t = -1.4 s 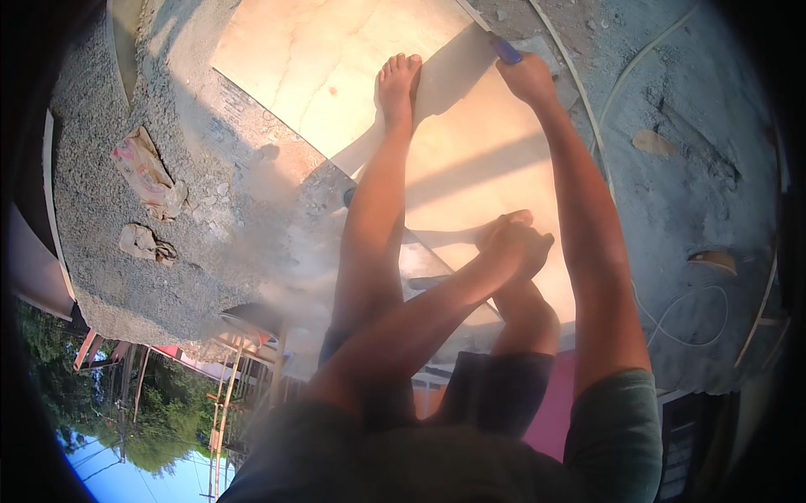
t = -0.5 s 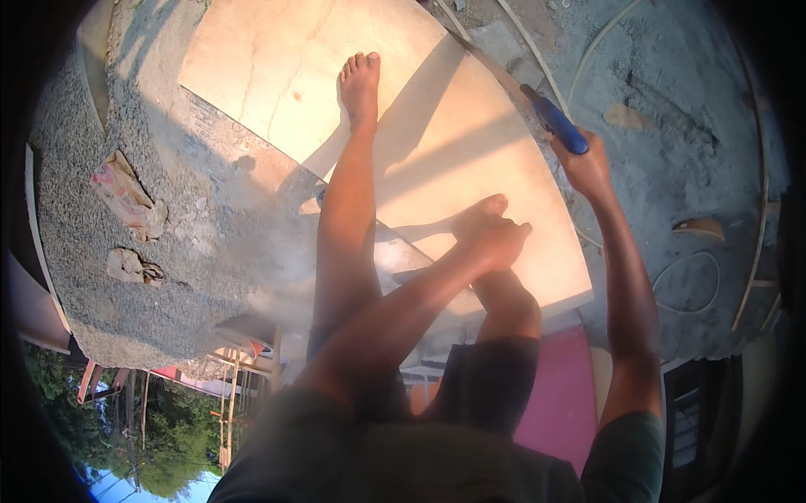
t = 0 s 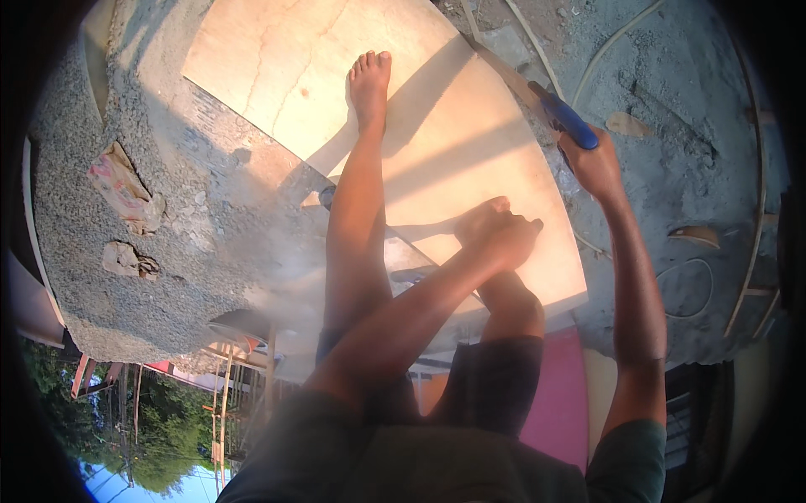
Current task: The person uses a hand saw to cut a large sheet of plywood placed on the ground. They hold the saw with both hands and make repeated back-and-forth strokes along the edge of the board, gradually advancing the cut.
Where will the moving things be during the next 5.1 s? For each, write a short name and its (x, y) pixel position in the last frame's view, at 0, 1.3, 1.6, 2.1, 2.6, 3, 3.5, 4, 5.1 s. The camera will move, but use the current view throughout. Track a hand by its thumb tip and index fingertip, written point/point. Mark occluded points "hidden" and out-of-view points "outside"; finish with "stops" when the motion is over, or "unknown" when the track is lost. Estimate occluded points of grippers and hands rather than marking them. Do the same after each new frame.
hand saw with blue handle: (536, 97) (517, 243) (495, 268) (497, 262) (453, 272) (452, 263) (471, 246) (536, 85) (516, 75)
left hand: (516, 238)/(528, 225) (463, 55)/(459, 38) (452, 38)/(453, 33) (465, 49)/(465, 44) (460, 41)/(454, 36) (465, 47)/(460, 38) (471, 28)/(463, 20) (502, 193)/(507, 188) (514, 194)/(521, 182)
right hand: (562, 138)/(567, 147) (534, 337)/(527, 336) (509, 343)/(511, 340) (507, 337)/(509, 331) (511, 205)/(507, 205) (513, 211)/(509, 208) (501, 233)/(502, 230) (545, 126)/(545, 128) (527, 101)/(537, 109)

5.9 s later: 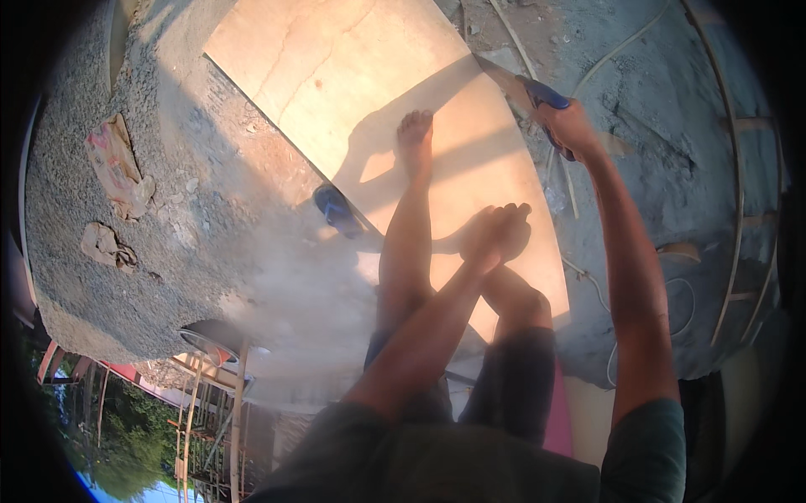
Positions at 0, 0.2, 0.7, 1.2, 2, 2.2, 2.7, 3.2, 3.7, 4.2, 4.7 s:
hand saw with blue handle: (521, 89) (519, 89) (528, 96) (530, 103) (524, 87) (532, 106) (532, 106) (532, 98) (542, 96) (567, 112) (568, 224)
left hand: (517, 226)/(522, 214) (535, 225)/(541, 209) (539, 238)/(547, 224) (550, 238)/(560, 223) (553, 245)/(562, 232) (547, 243)/(554, 233) (550, 247)/(556, 236) (541, 250)/(550, 241) (540, 251)/(549, 241) (520, 246)/(530, 234) (483, 92)/(483, 84)
right hand: (538, 106)/(539, 116) (532, 98)/(535, 113) (539, 111)/(544, 120) (544, 112)/(541, 114) (526, 99)/(531, 110) (554, 122)/(555, 132) (549, 123)/(551, 133) (543, 106)/(547, 119) (556, 99)/(564, 116) (586, 140)/(584, 151) (558, 273)/(554, 278)

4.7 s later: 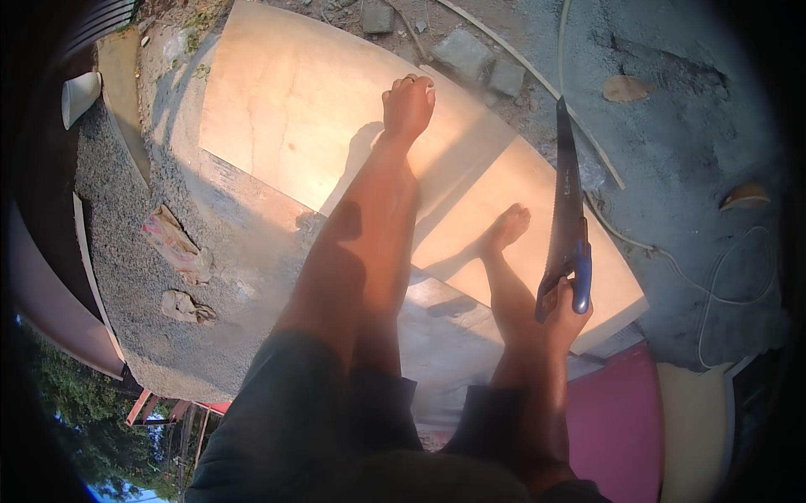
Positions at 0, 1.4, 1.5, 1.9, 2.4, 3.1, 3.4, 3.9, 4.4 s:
hand saw with blue handle: (567, 214) (459, 80) (458, 78) (474, 85) (476, 100) (491, 91) (493, 93) (468, 79) (508, 87)
left hand: (432, 93)/(429, 84) (512, 260)/(518, 251) (494, 256)/(499, 246) (567, 259)/(570, 248) (552, 240)/(553, 227) (554, 248)/(557, 234) (549, 245)/(552, 230) (551, 253)/(555, 234) (550, 261)/(556, 241)
right hand: (564, 279)/(560, 286) (483, 112)/(496, 116) (483, 105)/(497, 111) (487, 92)/(505, 103) (503, 105)/(516, 119) (519, 99)/(531, 107) (518, 101)/(536, 99) (481, 92)/(497, 90) (538, 91)/(551, 97)

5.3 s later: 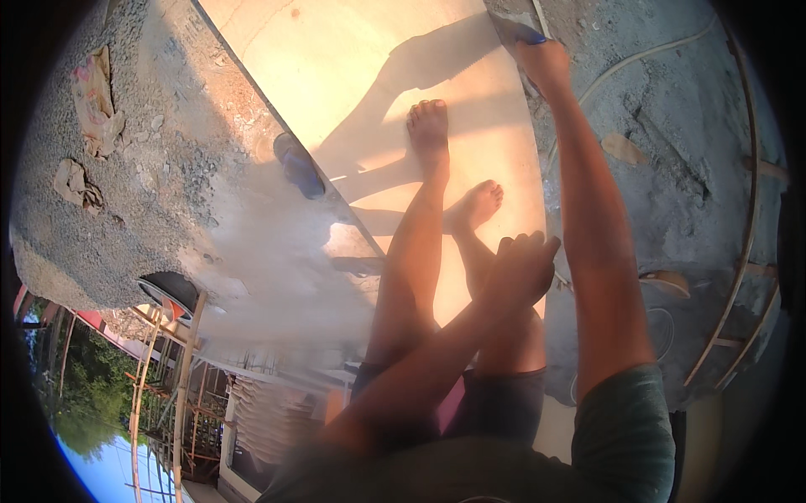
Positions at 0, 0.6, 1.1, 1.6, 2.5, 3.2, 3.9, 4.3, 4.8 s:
hand saw with blue handle: (516, 34) (512, 60) (514, 68) (531, 73) (516, 71) (526, 85) (529, 98) (533, 87) (526, 75)
left hand: (539, 262)/(551, 244) (527, 256)/(538, 239) (525, 260)/(535, 243) (527, 265)/(538, 249) (535, 265)/(542, 253) (516, 262)/(521, 258) (519, 263)/(525, 254) (512, 252)/(523, 239) (513, 254)/(524, 240)
right hand: (521, 51)/(532, 57) (522, 79)/(528, 86) (522, 82)/(531, 89) (546, 72)/(550, 79) (526, 83)/(532, 90) (544, 101)/(550, 105) (540, 114)/(544, 118) (545, 97)/(553, 104) (535, 83)/(541, 87)

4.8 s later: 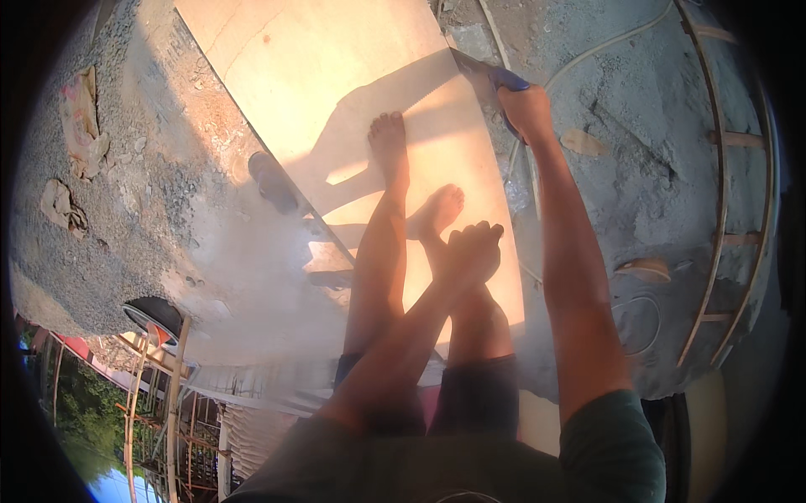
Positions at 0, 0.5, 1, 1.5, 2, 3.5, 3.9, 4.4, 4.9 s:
hand saw with blue handle: (490, 80) (484, 85) (494, 91) (486, 83) (463, 67) (488, 80) (492, 93) (492, 90) (490, 86)
left hand: (484, 247)/(494, 234) (486, 251)/(494, 242) (486, 254)/(495, 243) (499, 253)/(508, 243) (468, 255)/(477, 245) (479, 212)/(478, 212) (482, 219)/(482, 215) (484, 225)/(482, 222) (493, 227)/(485, 222)
right hand: (498, 86)/(505, 91) (490, 95)/(499, 102) (509, 97)/(514, 105) (499, 97)/(509, 102) (463, 83)/(473, 86) (491, 104)/(496, 110) (494, 109)/(498, 114) (489, 105)/(495, 110) (487, 104)/(492, 108)

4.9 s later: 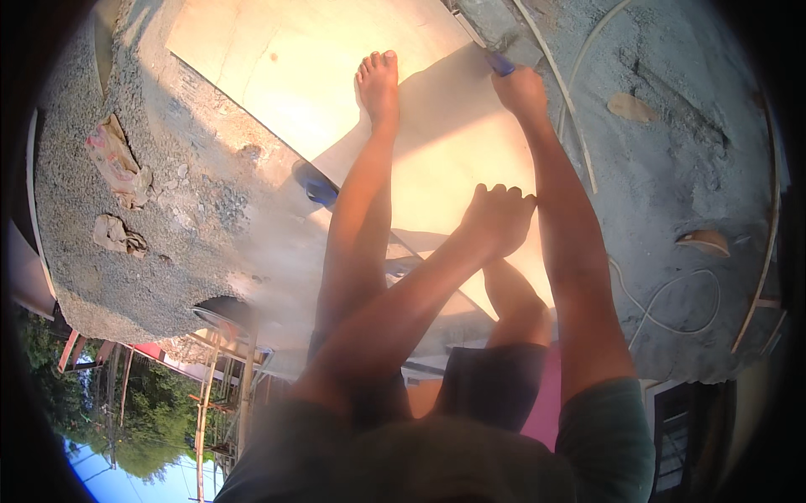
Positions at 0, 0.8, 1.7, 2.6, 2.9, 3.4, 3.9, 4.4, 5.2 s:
hand saw with blue handle: (495, 59) (499, 92) (496, 90) (490, 77) (508, 103) (493, 97) (513, 113) (505, 119) (527, 133)
left hand: (523, 218)/(515, 212) (494, 215)/(494, 213) (497, 216)/(499, 216) (508, 217)/(503, 217) (501, 221)/(500, 223) (504, 229)/(498, 221) (515, 224)/(509, 220) (509, 221)/(501, 218) (498, 220)/(495, 212)
right hand: (497, 80)/(504, 82) (516, 120)/(523, 123) (511, 112)/(518, 115) (514, 107)/(520, 111) (520, 126)/(523, 128) (514, 125)/(519, 127) (528, 140)/(531, 144) (529, 152)/(533, 151) (540, 162)/(543, 163)

